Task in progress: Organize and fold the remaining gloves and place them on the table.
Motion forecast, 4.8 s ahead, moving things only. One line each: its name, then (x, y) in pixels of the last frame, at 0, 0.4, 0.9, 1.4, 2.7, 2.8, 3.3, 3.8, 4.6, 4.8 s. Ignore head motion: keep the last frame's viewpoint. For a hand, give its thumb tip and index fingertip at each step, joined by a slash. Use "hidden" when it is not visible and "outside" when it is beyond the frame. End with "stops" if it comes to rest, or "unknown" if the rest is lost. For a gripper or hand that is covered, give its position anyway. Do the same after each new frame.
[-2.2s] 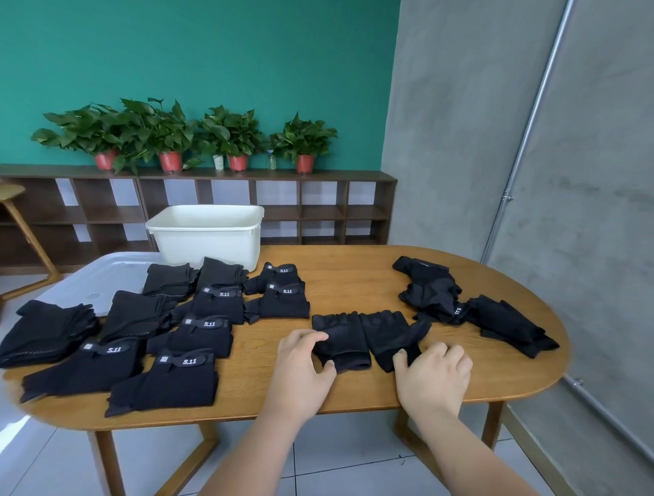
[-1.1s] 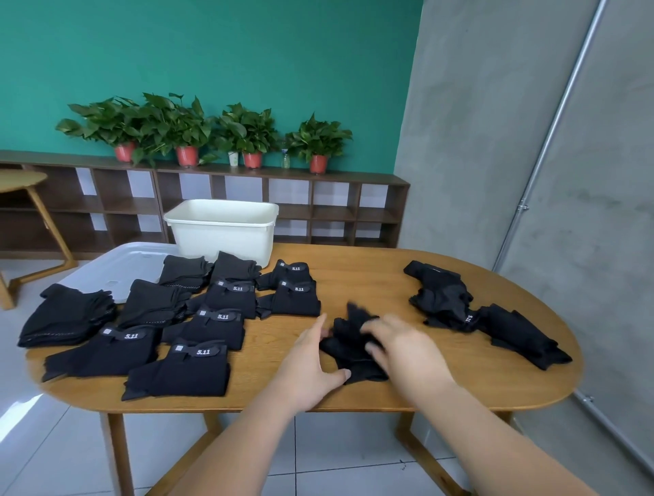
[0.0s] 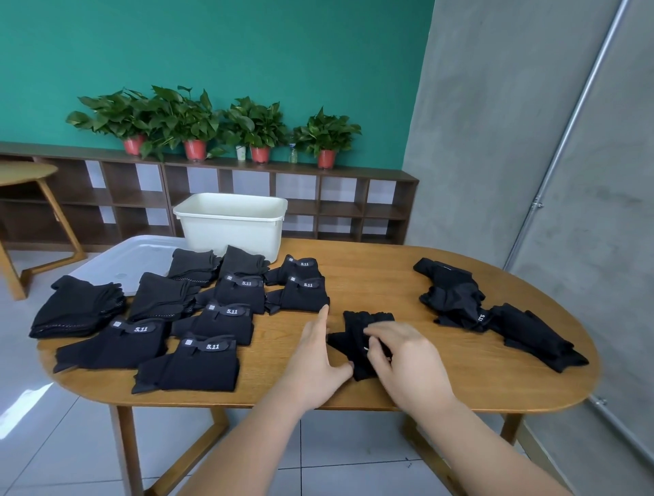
black fingerless glove: (350, 353) (347, 351) (359, 353) (370, 350) (365, 348) (364, 344) (366, 355) (365, 356) (332, 351) (338, 349)
black fingerless glove: (365, 335) (359, 342) (362, 345) (370, 343) (367, 342) (366, 340) (368, 350) (365, 351) (333, 345) (344, 344)
left hand: (353, 362)/(325, 301) (340, 361)/(327, 304) (351, 348)/(349, 324) (364, 359)/(357, 346) (346, 344)/(344, 332) (348, 344)/(343, 331) (353, 340)/(341, 336) (348, 340)/(352, 333) (305, 345)/(312, 325) (346, 345)/(342, 318)
right hand: (376, 338)/(367, 327) (360, 324)/(356, 307) (374, 323)/(367, 309) (379, 367)/(380, 339) (372, 383)/(384, 343) (379, 366)/(385, 349) (386, 341)/(396, 362) (386, 347)/(384, 342) (375, 345)/(367, 325) (377, 341)/(372, 324)

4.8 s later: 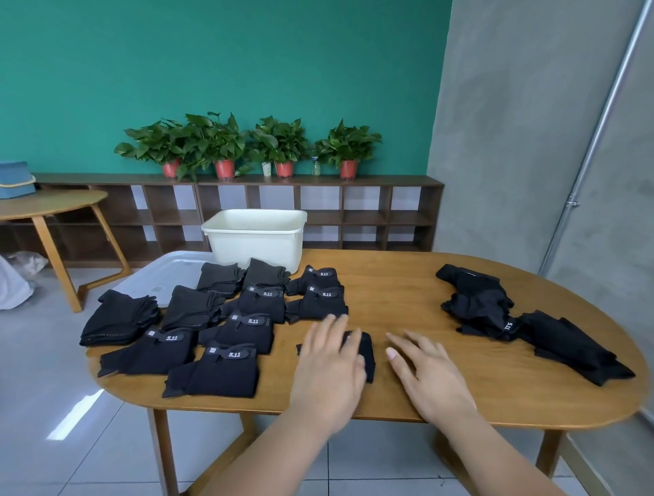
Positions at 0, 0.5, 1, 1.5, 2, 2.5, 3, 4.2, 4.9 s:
black fingerless glove: (353, 358) (307, 341) (307, 335) (311, 334) hidden hidden hidden hidden hidden
black fingerless glove: (360, 353) (309, 335) stops
black fingerless glove: (477, 307) (477, 307) (477, 307) (477, 307) (476, 304) (434, 310) (421, 326) (399, 322) (399, 323)
black fingerless glove: hidden hidden hidden hidden hidden (487, 310) (487, 310) (455, 331) (469, 328)
left hand: (361, 354)/(357, 326) (362, 359)/(340, 328) (360, 351)/(336, 318) (413, 352)/(396, 321) (428, 363)/(411, 336) (428, 358)/(407, 314) (427, 364)/(414, 338) (420, 361)/(409, 334) (417, 359)/(395, 330)
right hand: (392, 349)/(389, 333) (389, 353)/(388, 342) (389, 352)/(389, 342) (436, 337)/(421, 325) (464, 330)/(467, 311) (449, 345)/(436, 320) (441, 350)/(429, 337) (490, 327)/(501, 321) (438, 350)/(443, 327)

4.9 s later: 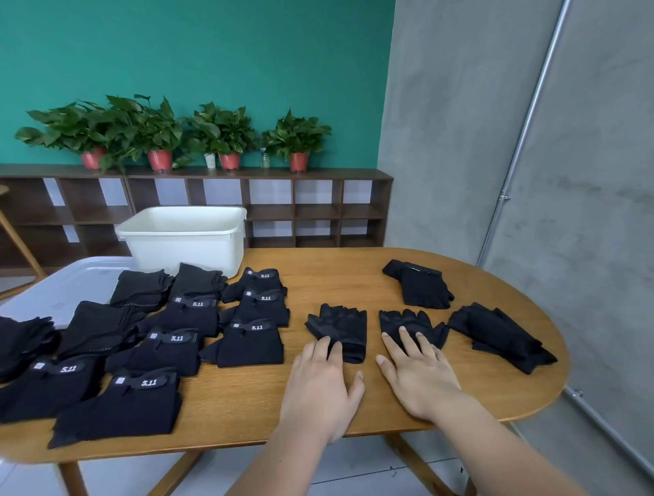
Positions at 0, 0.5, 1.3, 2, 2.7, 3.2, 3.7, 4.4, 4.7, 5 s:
black fingerless glove: (340, 329) (346, 331) (356, 334) (353, 339) (355, 339) (352, 340) (351, 346) (358, 357) (370, 356) (368, 356)
black fingerless glove: (411, 329) (407, 333) (413, 341) (373, 326) (377, 327) (370, 334) (365, 336) (362, 345) (372, 348) (370, 347)
left hand: (358, 367)/(337, 337) (358, 367)/(337, 337) (363, 372)/(353, 342) (369, 378)/(361, 348) (372, 384)/(363, 353) (371, 376)/(363, 354) (368, 370)/(362, 357) (355, 360)/(354, 343) (351, 359)/(350, 343) (367, 374)/(369, 350)
right hand: (381, 354)/(387, 328) (409, 356)/(411, 338) (436, 351)/(440, 335) (380, 353)/(373, 321) (380, 366)/(372, 350) (368, 321)/(364, 316) (354, 323)/(355, 309) (367, 339)/(358, 330) (384, 369)/(375, 347) (373, 385)/(369, 346)

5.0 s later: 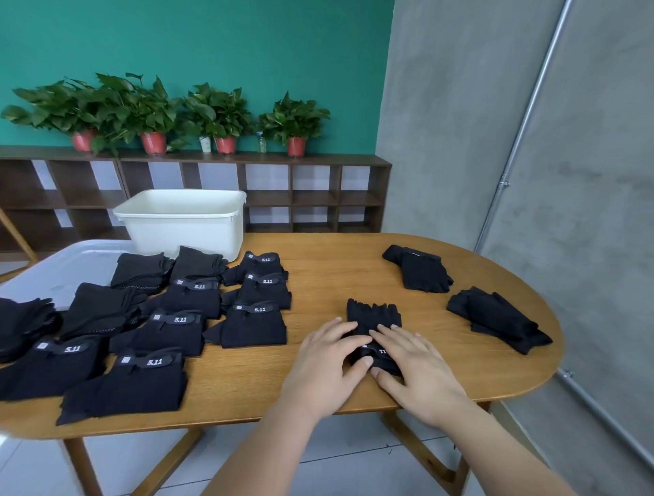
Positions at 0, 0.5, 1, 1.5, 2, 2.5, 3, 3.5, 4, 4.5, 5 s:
black fingerless glove: (371, 336) (368, 335) (367, 337) (367, 334) (370, 335) (371, 347) (367, 350) (369, 347) (364, 354) (312, 386) (268, 381)
black fingerless glove: (373, 327) (369, 327) (366, 330) (366, 327) (369, 329) (371, 342) (366, 345) (367, 342) (363, 349) (316, 374) (275, 370)
left hand: (370, 353)/(371, 331) (353, 348)/(358, 339) (364, 351)/(358, 323) (353, 350)/(355, 324) (355, 339)/(350, 324) (349, 337)/(345, 332) (347, 338)/(342, 331) (356, 341)/(354, 323) (351, 345)/(350, 325) (292, 377)/(293, 351) (248, 397)/(250, 366)
right hand: (376, 364)/(371, 328) (376, 359)/(371, 327) (379, 362)/(380, 325) (391, 342)/(385, 333) (390, 351)/(387, 340) (389, 341)/(392, 349) (384, 340)/(405, 349) (388, 343)/(381, 314) (382, 350)/(379, 319) (326, 377)/(324, 345) (267, 377)/(271, 344)

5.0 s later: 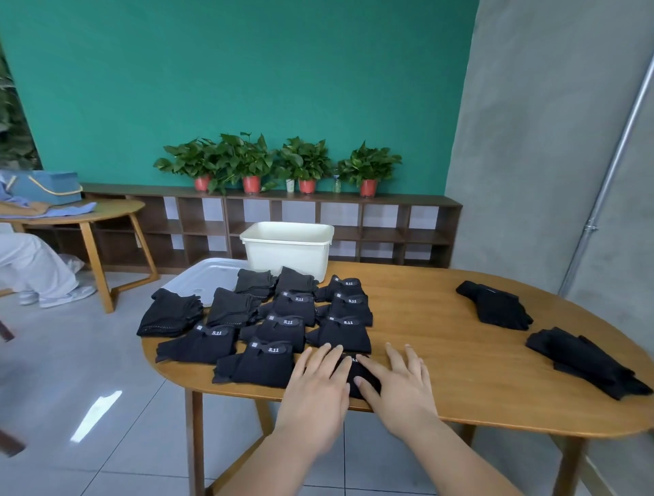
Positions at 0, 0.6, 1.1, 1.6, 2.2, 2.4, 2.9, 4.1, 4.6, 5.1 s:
black fingerless glove: (359, 378) (346, 377) (355, 376) (330, 370) hidden hidden hidden hidden hidden hidden
black fingerless glove: (359, 375) (346, 372) (354, 370) (333, 372) stops
black fingerless glove: hidden hidden hidden hidden (492, 275) (492, 275) (492, 275) (456, 311) (454, 319) (439, 322)
black fingerless glove: (499, 307) (499, 307) (499, 307) (499, 307) (499, 307) (499, 307) (482, 318) (475, 348) (482, 355) (507, 283)
left hand: (345, 386)/(344, 364) (353, 403)/(346, 358) (364, 396)/(358, 352) (427, 385)/(416, 348) (478, 363)/(461, 336) (472, 358)/(457, 333) (465, 352)/(455, 330) (453, 353)/(445, 331) (456, 356)/(446, 335) (451, 354)/(440, 351)
right hand: (359, 374)/(360, 349) (363, 370)/(361, 352) (378, 359)/(374, 339) (455, 364)/(459, 344) (496, 357)/(507, 338) (479, 337)/(495, 318) (471, 346)/(472, 332) (473, 352)/(469, 328) (480, 363)/(475, 346) (525, 301)/(528, 292)

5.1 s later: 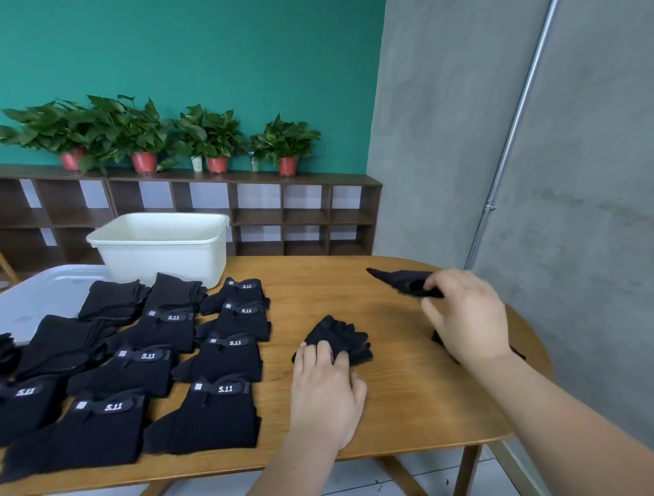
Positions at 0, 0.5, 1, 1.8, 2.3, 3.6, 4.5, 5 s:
black fingerless glove: (335, 340) (328, 343) (324, 340) (335, 335) (335, 335) (324, 342) (319, 361) (318, 365)
black fingerless glove: (411, 281) (399, 340) (403, 343) (402, 316) stops
black fingerless glove: (481, 345) (481, 345) (481, 345) (481, 345) (473, 331) (403, 357) (404, 364) (406, 366)
left hand: (353, 371)/(344, 365) (357, 371)/(348, 348) (362, 373)/(350, 338) (369, 374)/(363, 346) (369, 372)/(363, 344) (363, 375)/(354, 341) (347, 393)/(340, 360) (331, 388)/(338, 366)
right hand: (429, 302)/(431, 292) (388, 377)/(392, 354) (379, 368)/(385, 340) (388, 347)/(395, 315) (468, 351)/(474, 326) (378, 385)/(383, 346) (385, 391)/(387, 383) (361, 392)/(369, 393)

